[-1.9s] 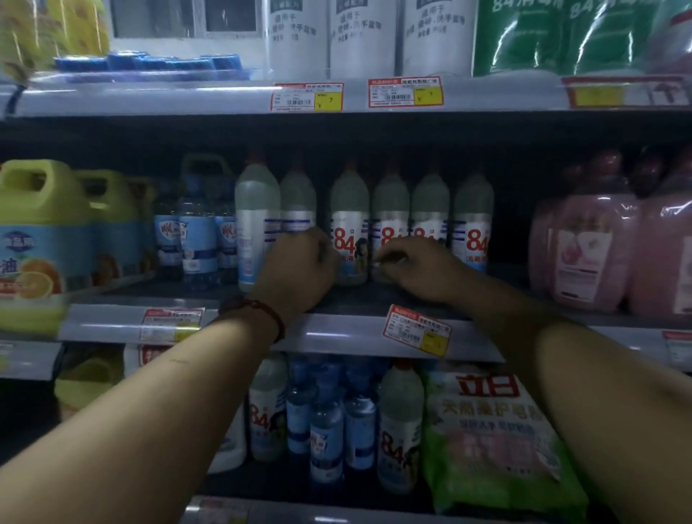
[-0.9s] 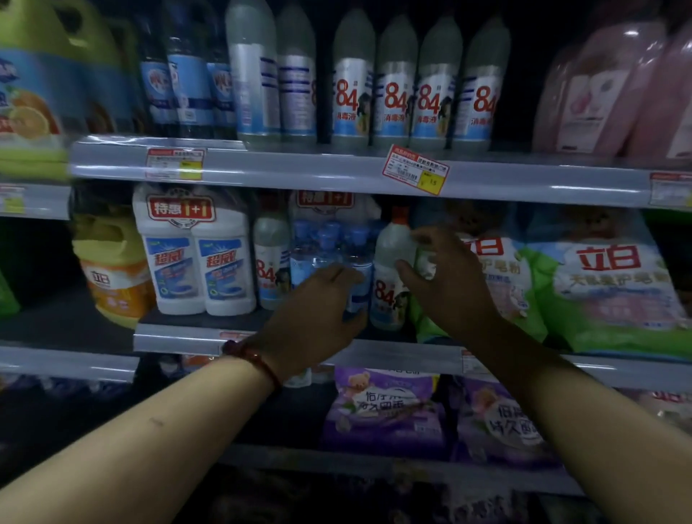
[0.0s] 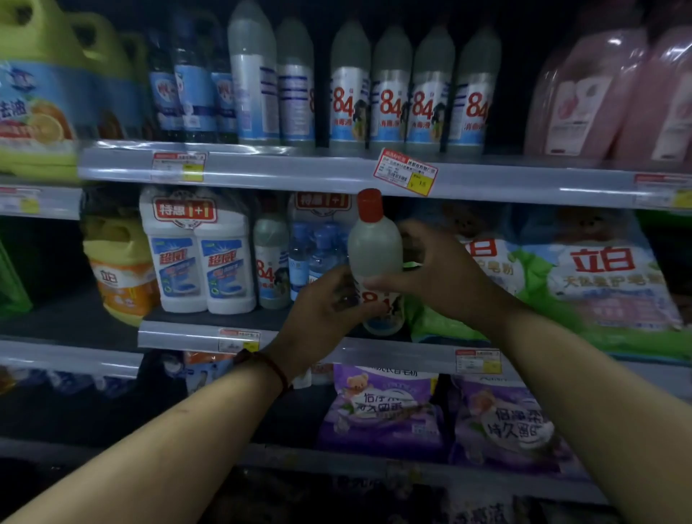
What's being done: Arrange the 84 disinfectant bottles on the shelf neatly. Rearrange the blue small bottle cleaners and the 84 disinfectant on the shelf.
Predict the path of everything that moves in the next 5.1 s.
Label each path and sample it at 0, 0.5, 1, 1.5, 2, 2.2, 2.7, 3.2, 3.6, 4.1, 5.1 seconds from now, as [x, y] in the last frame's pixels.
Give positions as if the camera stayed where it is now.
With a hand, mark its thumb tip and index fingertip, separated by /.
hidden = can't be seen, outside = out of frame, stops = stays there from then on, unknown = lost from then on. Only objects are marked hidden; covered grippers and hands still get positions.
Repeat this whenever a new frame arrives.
84 disinfectant bottle with red cap: [375, 263] [362, 145] [448, 90] [484, 93] [484, 82] stops
small blue cleaner bottle: [322, 257] [322, 257] [322, 257] [322, 257] [322, 257] [322, 257] [322, 257] [324, 275] [312, 264] [157, 212] [159, 91]
left hand: [377, 304]/[369, 273] [360, 182]/[357, 165] [455, 76]/[443, 103] [487, 107]/[478, 105] [433, 131]/[416, 113] [407, 134]/[391, 101] [322, 258]/[313, 223] [328, 286]/[316, 274] [321, 279]/[311, 265] [157, 231]/[158, 208] [169, 107]/[148, 118]
right hand: [365, 280]/[375, 234] [400, 179]/[389, 162] [467, 94]/[458, 105] [491, 107]/[492, 97] [478, 100]/[495, 74] [429, 122]/[437, 79] [346, 257]/[337, 209] [338, 282]/[342, 254] [332, 282]/[333, 261] [162, 247]/[169, 227] [186, 123]/[189, 100]

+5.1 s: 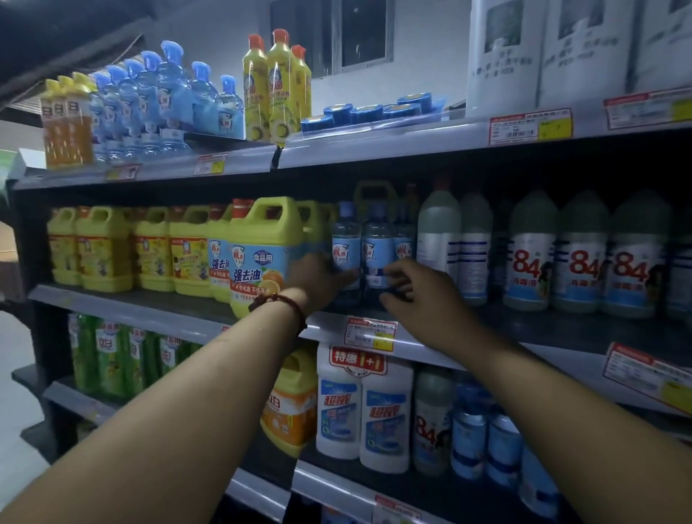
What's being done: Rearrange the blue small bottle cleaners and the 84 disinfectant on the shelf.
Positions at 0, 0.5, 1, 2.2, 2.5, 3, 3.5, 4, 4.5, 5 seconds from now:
small blue cleaner bottle: [540, 481] [540, 481] [540, 481] [381, 444] [358, 298] [384, 250] [385, 255] [379, 251] stops
small blue cleaner bottle: [586, 466] [586, 466] [586, 466] [586, 466] [586, 466] [586, 466] [586, 466] [586, 466] [578, 463] [552, 450]
left hand: [358, 269]/[341, 280] [430, 370]/[417, 340] [509, 479]/[490, 461] [384, 486]/[391, 448] [353, 340]/[352, 309] [377, 272]/[382, 257] [387, 301]/[380, 289] [443, 403]/[427, 362] [494, 469]/[471, 427] [501, 450]/[468, 419]
right hand: [381, 295]/[383, 273] [468, 380]/[465, 346] [564, 493]/[575, 467] [393, 457]/[395, 430] [361, 317]/[374, 290] [386, 259]/[395, 242] [396, 285]/[405, 271] [473, 386]/[471, 345] [569, 482]/[579, 442] [526, 448]/[548, 431]

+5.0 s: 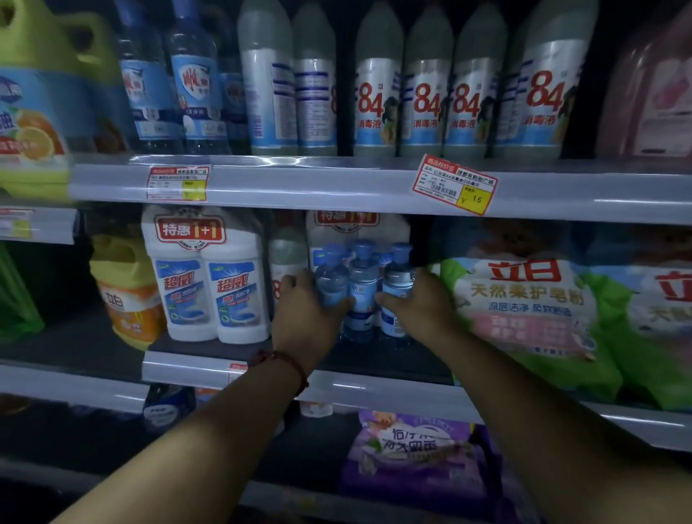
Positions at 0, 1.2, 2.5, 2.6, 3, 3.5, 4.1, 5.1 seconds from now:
84 disinfectant bottle with red cap: [288, 259] [288, 259] [288, 259] [288, 259] [288, 259] [288, 259] [285, 277] [50, 179]
small blue cleaner bottle: [332, 286] [97, 41] [132, 80] stops
small blue cleaner bottle: [397, 294] [223, 40] [221, 81] [216, 75] stops
small blue cleaner bottle: [362, 292] [362, 292] [362, 292] [362, 292] [362, 292] [360, 295] [356, 298] [240, 129]
left hand: [351, 300]/[324, 281] [107, 14]/[98, 11] [160, 138]/[145, 122] [195, 168]/[182, 154] [286, 269]/[283, 249] [329, 335]/[320, 310] [309, 260]/[282, 241] [126, 161]/[93, 152]
right hand: [375, 296]/[396, 280] [170, 8]/outside [207, 114]/[238, 131] [200, 120]/[226, 114] [282, 254]/[288, 232] [357, 289]/[362, 245] [339, 272]/[353, 256] [193, 91]/[237, 27]

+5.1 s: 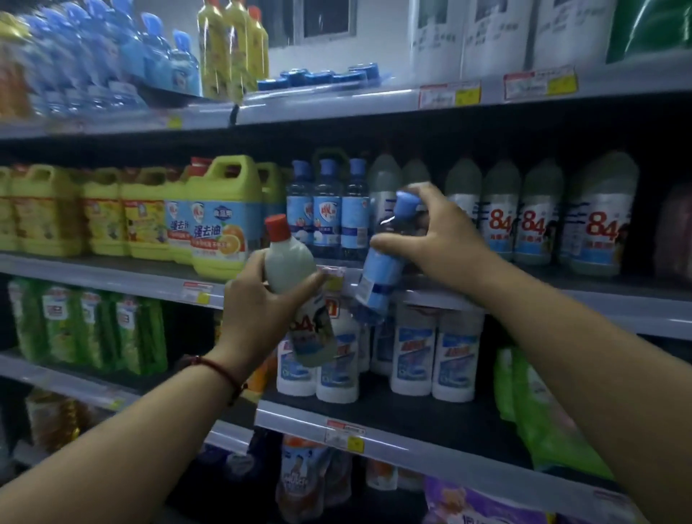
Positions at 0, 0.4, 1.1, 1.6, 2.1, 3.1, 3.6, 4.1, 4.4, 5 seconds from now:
84 disinfectant bottle with red cap: [298, 292] [264, 230] [440, 185] [545, 194] [534, 207] [533, 194] [533, 194] [533, 194] [533, 194] [535, 204]
84 disinfectant bottle with red cap: [384, 189] [384, 189] [384, 189] [384, 189] [384, 189] [414, 197] [460, 204] [463, 209] stops
small blue cleaner bottle: [387, 257] [385, 213] stops
left hand: [323, 276]/[294, 266] [289, 210]/[251, 195] [467, 160]/[432, 153] [493, 214]/[475, 200] [460, 240]/[457, 240] [451, 225]/[447, 236] [468, 226]/[445, 202] [467, 235]/[460, 209] [450, 227]/[449, 217] [465, 243]/[452, 207]
right hand: [370, 241]/[394, 202] [365, 189]/[389, 175] [430, 214]/[432, 190] [527, 227]/[540, 187] [508, 212]/[549, 180] [399, 172]/[413, 193] [448, 174]/[461, 180] [491, 220]/[476, 198] [497, 214]/[483, 202] [518, 194]/[530, 188]

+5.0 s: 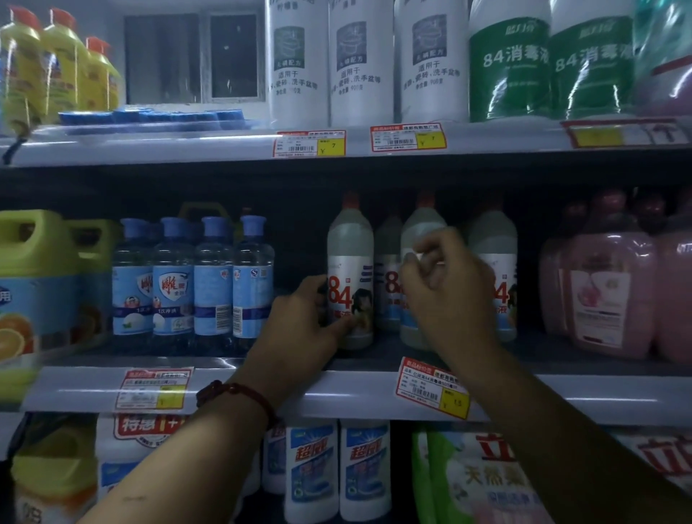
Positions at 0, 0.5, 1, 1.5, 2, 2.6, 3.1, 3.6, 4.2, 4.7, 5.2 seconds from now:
84 disinfectant bottle with red cap: [422, 270] [428, 273] [442, 273] [428, 270] [425, 271] [425, 273] [429, 263] stops
84 disinfectant bottle with red cap: [350, 272] [352, 274] [347, 272] [351, 273] [380, 272] [380, 271] [384, 256] stops
84 disinfectant bottle with red cap: [307, 307] [307, 307] [307, 307] [307, 307] [307, 307] [307, 307] [289, 304] [303, 306] [343, 278] [337, 272] [348, 270]
left hand: [355, 316]/[338, 272] [355, 317]/[341, 283] [355, 319]/[335, 290] [359, 319]/[337, 284] [386, 316]/[361, 286] [385, 300]/[356, 285] [273, 370]/[276, 351] [308, 335]/[308, 342] [372, 289]/[342, 280] [354, 311]/[322, 280] [366, 317]/[346, 280]
right hand: [404, 257]/[415, 250] [421, 290]/[440, 272] [418, 303]/[453, 277] [408, 302]/[434, 275] [410, 301]/[429, 278] [408, 284]/[443, 264] [291, 312]/[304, 297] [309, 307]/[328, 309] [358, 314]/[366, 299] [361, 305]/[357, 287] [381, 295]/[370, 286]

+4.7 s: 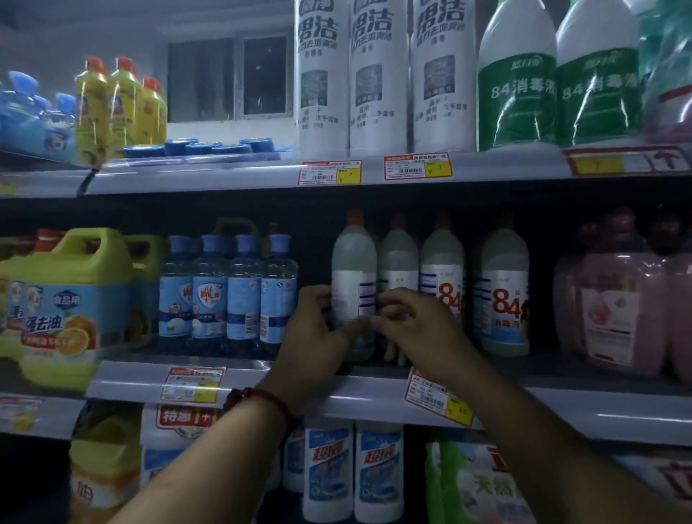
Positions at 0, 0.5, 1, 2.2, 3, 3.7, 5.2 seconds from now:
84 disinfectant bottle with red cap: [503, 287] [503, 287] [503, 287] [503, 287] [506, 288] [488, 285] [455, 293]
84 disinfectant bottle with red cap: [398, 268] [398, 268] [398, 268] [398, 285] stops
left hand: [369, 321]/[340, 292] [380, 327]/[362, 292] [386, 336]/[357, 296] [359, 320]/[344, 299] [467, 330]/[462, 315] [489, 319]/[480, 324] [218, 307]/[200, 297]
right hand: [375, 316]/[372, 299] [394, 307]/[384, 298] [397, 309]/[389, 291] [388, 309]/[410, 298] [494, 322]/[515, 308] [479, 318]/[490, 304] [283, 321]/[295, 300]

